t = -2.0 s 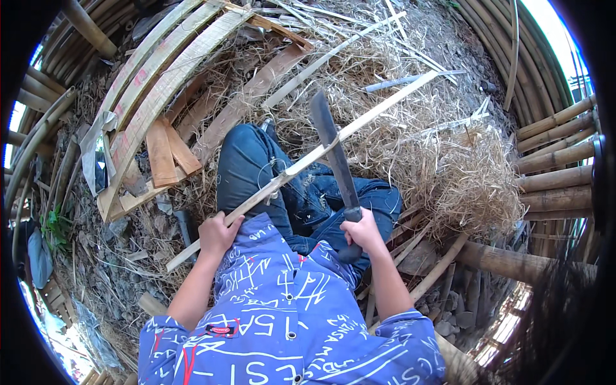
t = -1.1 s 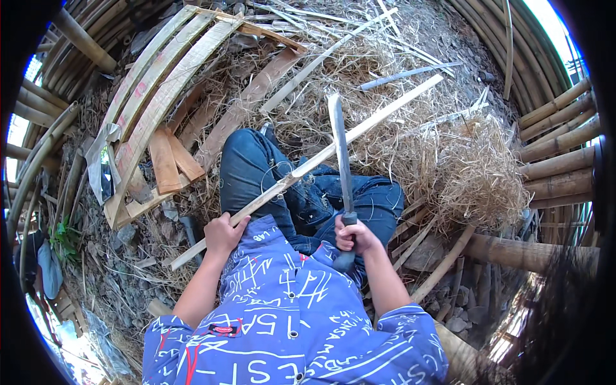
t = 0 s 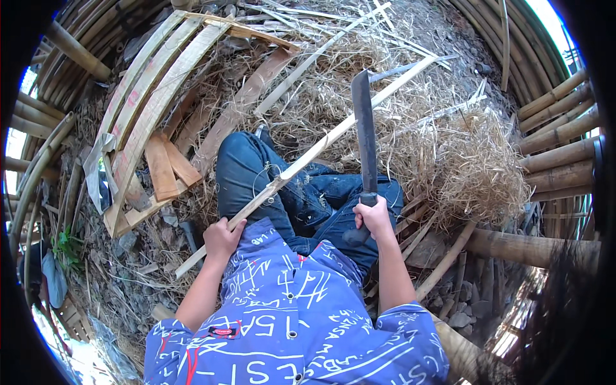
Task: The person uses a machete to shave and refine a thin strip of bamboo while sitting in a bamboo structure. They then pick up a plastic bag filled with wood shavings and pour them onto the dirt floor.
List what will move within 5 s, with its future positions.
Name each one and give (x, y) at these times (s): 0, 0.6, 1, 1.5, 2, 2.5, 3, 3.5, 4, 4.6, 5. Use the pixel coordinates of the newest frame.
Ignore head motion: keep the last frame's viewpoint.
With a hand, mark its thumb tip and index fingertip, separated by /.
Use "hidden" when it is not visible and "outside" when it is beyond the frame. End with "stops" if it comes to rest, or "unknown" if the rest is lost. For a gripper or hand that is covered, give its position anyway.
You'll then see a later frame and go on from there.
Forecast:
machete with dark handle: (369, 156) (383, 152) (389, 155) (374, 162) (377, 153) (368, 168) (336, 178) (333, 178) (332, 178) (382, 157) (364, 168)
long pale bamboo strip: (304, 161) (307, 161) (313, 166) (311, 169) (310, 168) (307, 168) (300, 169) (296, 169) (296, 170) (295, 171) (299, 168)
right hand: (354, 205)/(360, 203) (374, 202)/(380, 200) (379, 207)/(385, 205) (365, 219)/(371, 215) (365, 214)/(372, 212) (357, 221)/(362, 218) (339, 233)/(344, 227) (338, 232)/(340, 225) (341, 232)/(343, 225) (367, 206)/(371, 203) (355, 220)/(360, 216)

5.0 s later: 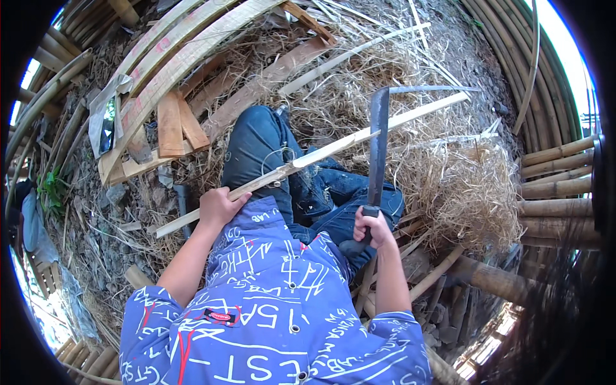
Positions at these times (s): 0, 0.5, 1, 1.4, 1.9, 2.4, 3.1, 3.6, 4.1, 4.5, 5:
machete with dark handle: (376, 171) (416, 168) (412, 170) (417, 170) (350, 181) (355, 176) (343, 175) (362, 167) (359, 178) (357, 184) (351, 187)
long pale bamboo strip: (313, 157) (318, 154) (318, 152) (318, 152) (304, 163) (311, 157) (300, 163) (317, 154) (310, 164) stops
left hand: (250, 193)/(226, 200) (250, 194)/(227, 200) (250, 193)/(227, 200) (251, 192)/(228, 199) (249, 193)/(225, 199) (252, 191)/(229, 197) (236, 198)/(217, 205) (243, 196)/(222, 205) stops
right hand: (356, 219)/(362, 216) (383, 206)/(386, 203) (377, 210)/(381, 208) (379, 212)/(383, 209) (355, 230)/(360, 227) (351, 232)/(354, 225) (340, 217)/(343, 218) (373, 208)/(376, 204) (361, 226)/(367, 220) (357, 237)/(361, 230) (345, 239)/(350, 233)

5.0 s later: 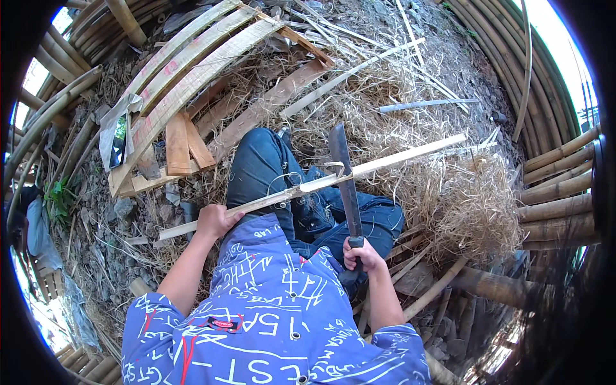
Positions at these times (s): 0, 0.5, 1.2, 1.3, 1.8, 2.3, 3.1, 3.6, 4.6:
machete with dark handle: (350, 203) (350, 195) (345, 193) (345, 193) (344, 191) (345, 189) (344, 186) (332, 192) (337, 180)
right hand: (346, 253)/(350, 247) (343, 244)/(348, 240) (341, 246)/(345, 240) (342, 247)/(345, 241) (344, 247)/(345, 241) (345, 243)/(350, 238) (344, 240)/(347, 235) (344, 249)/(345, 243) (348, 226)/(355, 228)

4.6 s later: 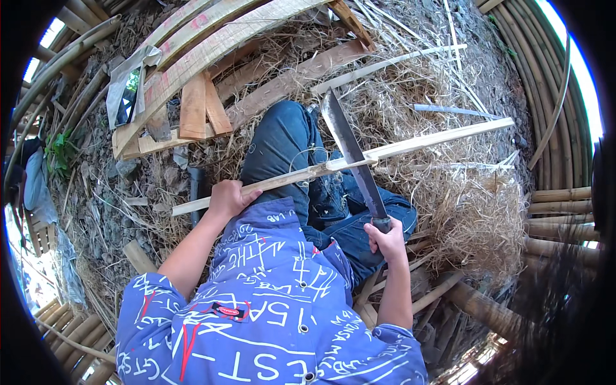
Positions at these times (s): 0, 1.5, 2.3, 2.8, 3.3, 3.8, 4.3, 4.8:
machete with dark handle: (362, 172) (350, 185) (346, 187) (345, 182) (346, 177) (341, 180) (341, 177) (339, 169)
long pale bamboo strip: (341, 164) (334, 159) (333, 164) (332, 160) (333, 156) (335, 160) (331, 158) (337, 147)
right hand: (365, 222)/(371, 225) (349, 244)/(353, 239) (347, 246)/(353, 240) (352, 242)/(353, 236) (350, 239)/(351, 233) (343, 243)/(347, 235) (346, 238)/(347, 232) (341, 236)/(345, 229)

